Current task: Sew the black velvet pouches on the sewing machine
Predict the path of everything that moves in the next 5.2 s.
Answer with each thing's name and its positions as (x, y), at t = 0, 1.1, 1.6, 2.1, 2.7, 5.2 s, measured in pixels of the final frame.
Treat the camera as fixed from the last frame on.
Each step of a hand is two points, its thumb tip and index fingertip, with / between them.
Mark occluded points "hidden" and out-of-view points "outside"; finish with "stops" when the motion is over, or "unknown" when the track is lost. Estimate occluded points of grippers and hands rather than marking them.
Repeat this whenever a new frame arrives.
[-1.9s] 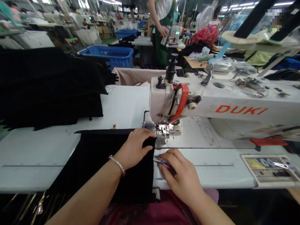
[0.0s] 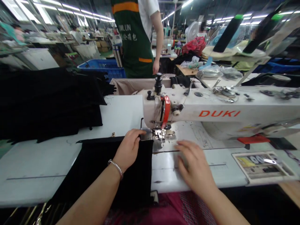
black velvet zipper pouch: (112, 172) (71, 134) (72, 145) (70, 133) (72, 130) (39, 91)
black velvet zipper pouch: hidden hidden hidden (104, 163) (104, 163) (135, 185)
pink thread snips: (184, 156) hidden hidden hidden (197, 152) (197, 152)
left hand: (138, 138)/(146, 135) (50, 115)/(46, 120) (62, 138)/(62, 135) (62, 119)/(62, 120) (60, 125)/(58, 127) (145, 153)/(141, 152)

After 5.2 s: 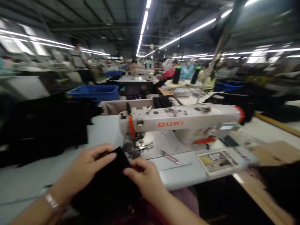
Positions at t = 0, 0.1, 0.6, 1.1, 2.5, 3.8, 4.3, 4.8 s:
black velvet zipper pouch: (108, 184) (105, 188) (100, 185) (94, 187) (108, 178) hidden hidden (107, 163)
left hand: (116, 157)/(115, 159) (114, 156)/(113, 160) (112, 155)/(114, 159) (124, 148)/(126, 149) (128, 152)/(132, 147) unknown
right hand: (120, 172)/(123, 172) (122, 174)/(124, 175) (126, 180)/(127, 182) (126, 181)/(114, 180) (136, 166)/(128, 167) unknown

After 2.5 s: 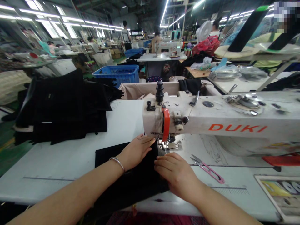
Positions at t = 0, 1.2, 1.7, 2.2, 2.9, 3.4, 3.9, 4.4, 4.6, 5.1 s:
black velvet zipper pouch: (129, 175) hidden hidden (129, 162) (129, 162) (130, 161) (131, 162) stops

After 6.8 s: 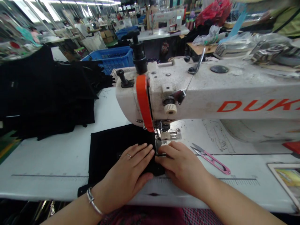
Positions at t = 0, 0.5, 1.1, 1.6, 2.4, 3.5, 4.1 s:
black velvet zipper pouch: (121, 156) (121, 152) (122, 134) (122, 125) (122, 133) (122, 126) (122, 125)
left hand: (151, 174)/(156, 154) (152, 174)/(157, 156) (153, 152)/(156, 139) (145, 147)/(149, 145) (153, 146)/(155, 146) (152, 135)/(153, 136) (152, 135)/(153, 136)
right hand: (164, 163)/(156, 163) (164, 162)/(153, 160) (165, 150)/(155, 141) (166, 139)/(169, 142) (159, 148)/(155, 147) (161, 140)/(156, 138) (161, 139)/(156, 138)

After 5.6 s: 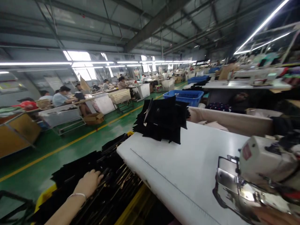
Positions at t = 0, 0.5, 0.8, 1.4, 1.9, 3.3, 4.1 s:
black velvet zipper pouch: (160, 112) (160, 110) (161, 110) (200, 224) outside outside (200, 180)
left hand: (109, 170)/(108, 174) (150, 109)/(148, 108) (155, 106)/(155, 107) (181, 213)/(185, 202) (243, 224)/(238, 209) (252, 221)/(248, 218) unknown

